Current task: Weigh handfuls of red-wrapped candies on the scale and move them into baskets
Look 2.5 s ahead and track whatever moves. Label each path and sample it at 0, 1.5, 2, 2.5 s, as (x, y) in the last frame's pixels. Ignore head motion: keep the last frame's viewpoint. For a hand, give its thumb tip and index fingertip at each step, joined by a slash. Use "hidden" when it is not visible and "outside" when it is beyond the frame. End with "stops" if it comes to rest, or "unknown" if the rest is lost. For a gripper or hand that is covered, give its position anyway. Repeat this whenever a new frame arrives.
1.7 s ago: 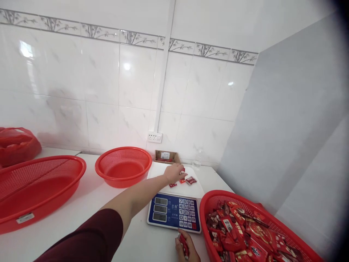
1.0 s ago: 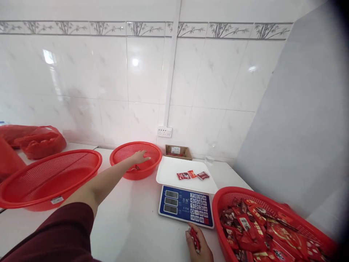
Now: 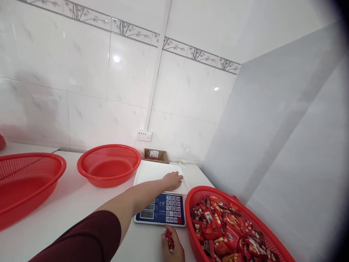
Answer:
small bunch of red-wrapped candies: (170, 239) (163, 244) (159, 238) (157, 233)
left hand: (183, 182)/(182, 179) (122, 198)/(126, 193) (163, 249)/(163, 245) (160, 236)/(158, 235)

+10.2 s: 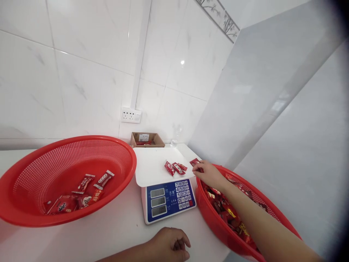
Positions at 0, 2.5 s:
small red candy packet: (195, 162) (176, 166)
right hand: (195, 171)/(192, 171) (201, 195)/(196, 192)

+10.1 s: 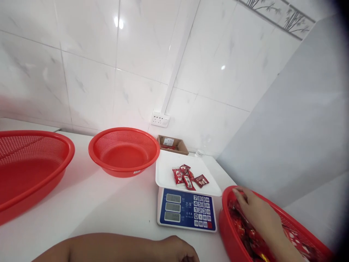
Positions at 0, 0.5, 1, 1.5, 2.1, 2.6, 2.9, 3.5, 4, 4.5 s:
pile of red-wrapped candies: (184, 177) (184, 177) (184, 177) (184, 177) (188, 176) (191, 175) (190, 172) (189, 170) (185, 164) (179, 168)
left hand: outside outside outside (183, 191)/(187, 178) (209, 191)/(198, 170) (201, 187)/(192, 171) (198, 183)/(193, 170) (195, 171)/(193, 168) (192, 160)/(189, 159) (186, 166)/(178, 164)
right hand: (235, 190)/(235, 191) (199, 237)/(195, 245) (202, 240)/(198, 246) (203, 244)/(200, 251) (203, 246)/(198, 251) (203, 246)/(198, 250) (202, 245)/(197, 249) (202, 246)/(199, 251) (202, 247)/(198, 249) (203, 246)/(198, 247)

